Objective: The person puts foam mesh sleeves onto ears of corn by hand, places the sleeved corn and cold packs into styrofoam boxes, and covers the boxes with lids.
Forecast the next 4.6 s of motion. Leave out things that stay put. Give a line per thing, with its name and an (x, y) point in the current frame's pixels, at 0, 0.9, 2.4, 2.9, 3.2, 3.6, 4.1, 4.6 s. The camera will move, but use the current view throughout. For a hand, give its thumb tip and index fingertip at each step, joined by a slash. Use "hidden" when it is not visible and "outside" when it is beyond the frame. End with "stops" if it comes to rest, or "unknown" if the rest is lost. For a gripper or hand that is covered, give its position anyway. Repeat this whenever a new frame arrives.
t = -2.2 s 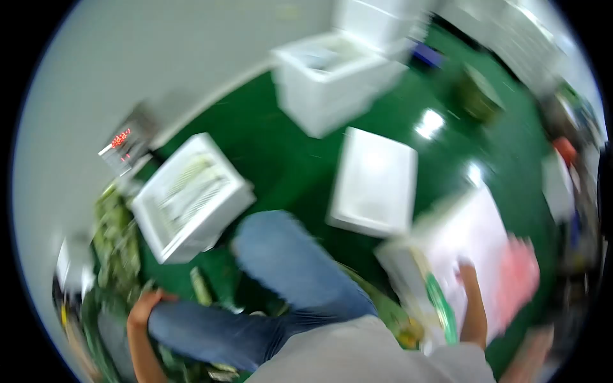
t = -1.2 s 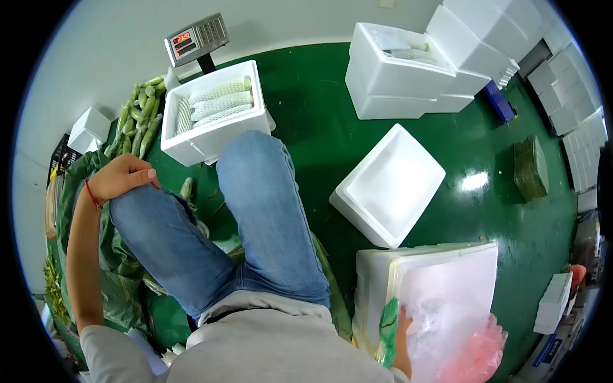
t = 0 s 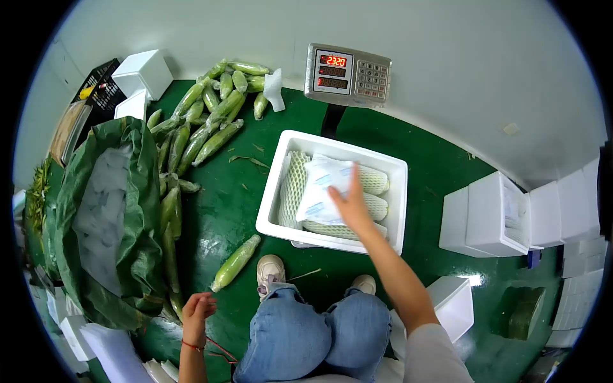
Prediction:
white and blue cold pack: (324, 190) (454, 194) (548, 199) (548, 199) (548, 199) hidden hidden hidden
styrofoam box packed with corn: (333, 194) (443, 199) (531, 204) stops
white styrofoam box: (448, 306) (448, 306) (434, 318) (442, 301) (443, 301) (362, 197) (333, 194) (334, 191)
green woven sack of foam sleeves: (107, 218) (107, 218) (107, 218) (107, 218) (107, 218) (107, 218) (107, 218) (67, 232)
left hand: (203, 297)/(209, 295) (390, 215)/(391, 186) (357, 207)/(349, 191) (291, 278)/(290, 254) (209, 305)/(228, 292) (243, 322)/(245, 312) (162, 270)/(130, 252) (42, 253)/(39, 250)
right hand: (330, 188)/(355, 164) (498, 257)/(499, 245) (414, 342)/(427, 333) (426, 313)/(438, 306) (419, 324)/(430, 318) (346, 282)/(344, 269) (349, 263)/(348, 243) (351, 257)/(355, 244)

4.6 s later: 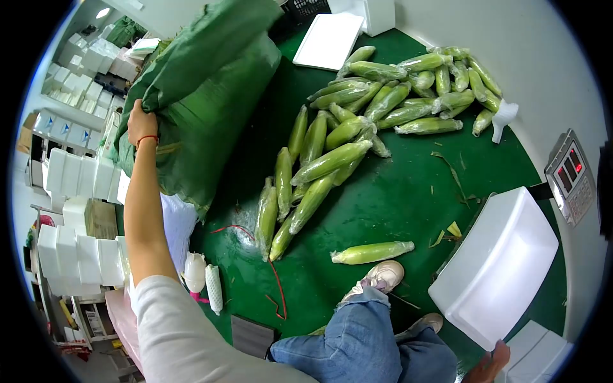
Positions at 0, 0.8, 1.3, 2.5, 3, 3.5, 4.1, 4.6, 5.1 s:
green woven sack of foam sleeves: (199, 101) (276, 134) (275, 128) stops
plastic-wrapped ear of corn: hidden hidden hidden (369, 229) (369, 229) (369, 229) (375, 233) (377, 277) (531, 277)
white foam mesh sleeve: hidden hidden hidden (281, 150) (394, 272) (388, 272) (366, 261) (378, 264) (531, 273)
plastic-wrapped ear of corn: hidden hidden (380, 201) (413, 182) stops
white foam mesh sleeve: hidden hidden hidden (318, 110) (372, 202) stops
left hand: (148, 109)/(144, 103) (260, 220)/(249, 208) (384, 203)/(366, 165) (273, 130)/(286, 114) (388, 232)/(393, 226) (379, 255)/(377, 254) (358, 236)/(366, 229) (371, 239)/(378, 236) (461, 326)/(481, 321)
right hand: (490, 350)/(500, 342) (328, 238)/(338, 229) (397, 198)/(406, 202) (425, 266)/(427, 261) (399, 232)/(401, 217) (394, 249)/(374, 247) (379, 242)/(377, 229) (385, 245)/(385, 236) (529, 263)/(538, 268)

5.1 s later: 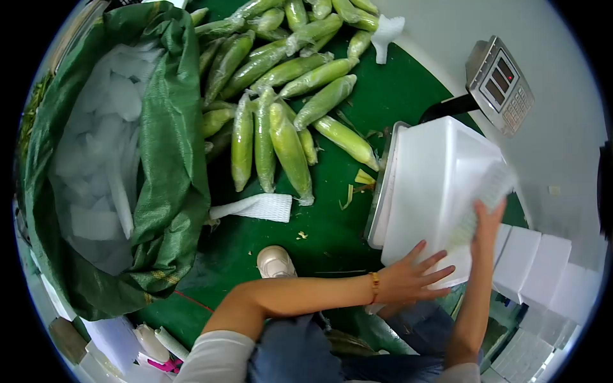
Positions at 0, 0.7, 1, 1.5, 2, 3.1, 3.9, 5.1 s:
plastic-wrapped ear of corn: (290, 151) (290, 151) (290, 151) (290, 151) (286, 155) (504, 208) hidden hidden
white foam mesh sleeve: (253, 208) (313, 264) (314, 279) (314, 267) (291, 237) (505, 210) hidden hidden
white foam mesh sleeve: hidden hidden hidden hidden hidden hidden (289, 292) (319, 181)
left hand: (424, 292)/(446, 283) (304, 221)/(304, 202) (299, 231)/(294, 230) (294, 233)/(295, 232) (273, 209)/(278, 178) (120, 164)/(109, 158) (294, 228)/(293, 218) (293, 164)/(297, 153)
right hand: (478, 201)/(487, 193) (330, 245)/(346, 201) (309, 247)/(309, 237) (320, 236)/(323, 236) (302, 206)/(299, 182) (502, 226)/(500, 194) (304, 224)/(295, 217) (318, 191)/(318, 188)

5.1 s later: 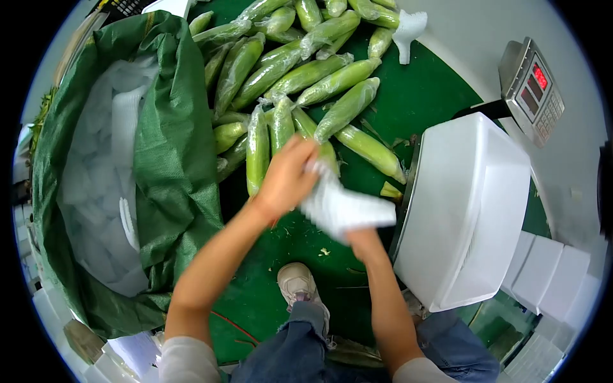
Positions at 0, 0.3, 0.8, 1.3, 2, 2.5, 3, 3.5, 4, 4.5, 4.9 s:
plastic-wrapped ear of corn: (347, 109) (350, 106) (302, 274) (341, 277) (478, 223) (479, 214) hidden hidden hidden hidden hidden
white foam mesh sleeve: (343, 203) (331, 104) (300, 277) (332, 276) (475, 227) (477, 218) hidden hidden hidden hidden hidden
plastic-wrapped ear of corn: (283, 129) (283, 129) (283, 129) (283, 129) (283, 129) (283, 129) (283, 129) (283, 129) (283, 129) (280, 155) (305, 261)
white foam mesh sleeve: (125, 129) (125, 129) (125, 129) (125, 129) (125, 129) (125, 129) (216, 219) (336, 297) (335, 286) (295, 215) (309, 261)
left hand: (315, 188)/(319, 175) (348, 124)/(351, 112) (289, 253)/(291, 256) (340, 234)/(339, 199) (439, 309)/(464, 308) (213, 174)/(213, 160) (308, 275)/(320, 268) (326, 272)/(325, 257) (314, 264)/(313, 256) (281, 204)/(273, 177) (280, 240)/(285, 244)
right hand: (342, 212)/(342, 207) (360, 110)/(351, 100) (322, 257)/(312, 252) (353, 272)/(348, 236) (485, 209)/(499, 199) (491, 216)/(494, 196) (291, 294)/(300, 237) (325, 272)/(322, 248) (328, 239)/(320, 236) (291, 202)/(288, 176) (313, 244)/(310, 249)

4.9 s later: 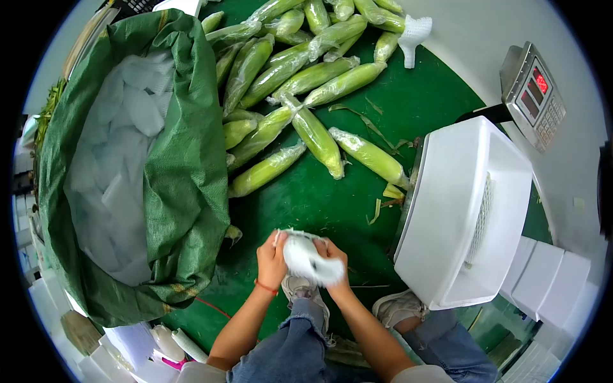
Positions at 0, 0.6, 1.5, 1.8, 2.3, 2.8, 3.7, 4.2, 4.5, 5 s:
white styrofoam box: (465, 213) (465, 213) (482, 221) (482, 221) (461, 215) (485, 220) (486, 224) (481, 223) stops
plastic-wrapped ear of corn: hidden hidden (457, 225) (457, 225) (457, 225) (457, 225) (457, 225) (457, 225) (451, 210) (456, 230)
white foam mesh sleeve: hidden hidden (456, 223) (456, 223) (456, 223) (456, 223) (456, 223) (456, 223) (454, 209) (461, 224)
plastic-wrapped ear of corn: hidden (479, 228) (479, 228) (479, 228) (474, 227) (495, 231) stops
white foam mesh sleeve: hidden (478, 229) (478, 229) (478, 229) (473, 226) (493, 230) stops
plastic-wrapped ear of corn: (306, 254) (299, 268) (516, 183) (545, 190) (531, 282) (539, 223) (486, 162) (506, 204) (459, 217) (456, 247)
white foam mesh sleeve: (311, 259) (299, 260) (543, 199) (558, 208) (541, 280) (549, 227) (497, 171) (467, 197) (418, 212) (425, 246)
left hand: (283, 235)/(288, 240) (286, 226)/(289, 226) (458, 316)/(480, 303) (451, 316)/(472, 295) (495, 198)/(489, 182) (478, 298)/(486, 280) (461, 306)/(466, 294) (506, 280)/(488, 198) (469, 285)/(435, 214) (452, 314)/(426, 233)
right hand: (316, 241)/(312, 246) (313, 226)/(306, 229) (517, 182)/(547, 182) (530, 205)/(542, 187) (523, 290)/(524, 266) (520, 214)/(544, 202) (476, 169)/(498, 154) (543, 241)/(529, 202) (437, 242)/(464, 211) (460, 226)/(470, 206)

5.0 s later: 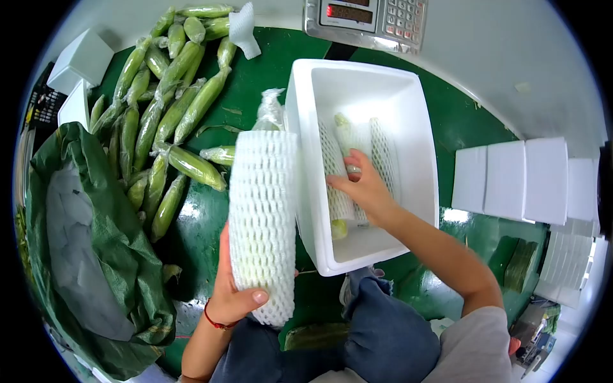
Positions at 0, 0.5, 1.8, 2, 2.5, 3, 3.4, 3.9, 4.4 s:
white styrofoam box: (362, 165) (362, 165) (362, 165) (362, 165) (362, 165) (367, 165) (370, 148) stops
plastic-wrapped ear of corn: (333, 187) (328, 175) (350, 180) stops
white foam mesh sleeve: (333, 179) (329, 170) (350, 180) stops
plastic-wrapped ear of corn: (351, 158) (351, 158) (361, 171) (356, 176) (374, 179) stops
white foam mesh sleeve: (351, 161) (351, 161) (361, 171) (357, 176) (375, 180) stops
plastic-wrapped ear of corn: (263, 218) (354, 206) (491, 182) (485, 174) (468, 105) (356, 110) (356, 93) hidden hidden
white foam mesh sleeve: (263, 225) (353, 216) (491, 182) (485, 174) (468, 105) (356, 110) (356, 93) hidden hidden
left hand: (267, 293)/(245, 214) (307, 299)/(311, 221) (367, 130)/(347, 117) (366, 126)/(347, 115) (371, 165)/(378, 143) (354, 273)/(358, 252) (300, 268)/(297, 244) (267, 381)/(268, 380) (175, 321)/(175, 312)
right hand: (325, 183)/(347, 155) (317, 160)/(332, 148) (470, 193)/(452, 160) (460, 194)/(447, 162) (426, 115)/(449, 96) (346, 125)/(348, 98) (359, 102)/(367, 76) (387, 284)/(387, 284) (373, 292)/(373, 291)

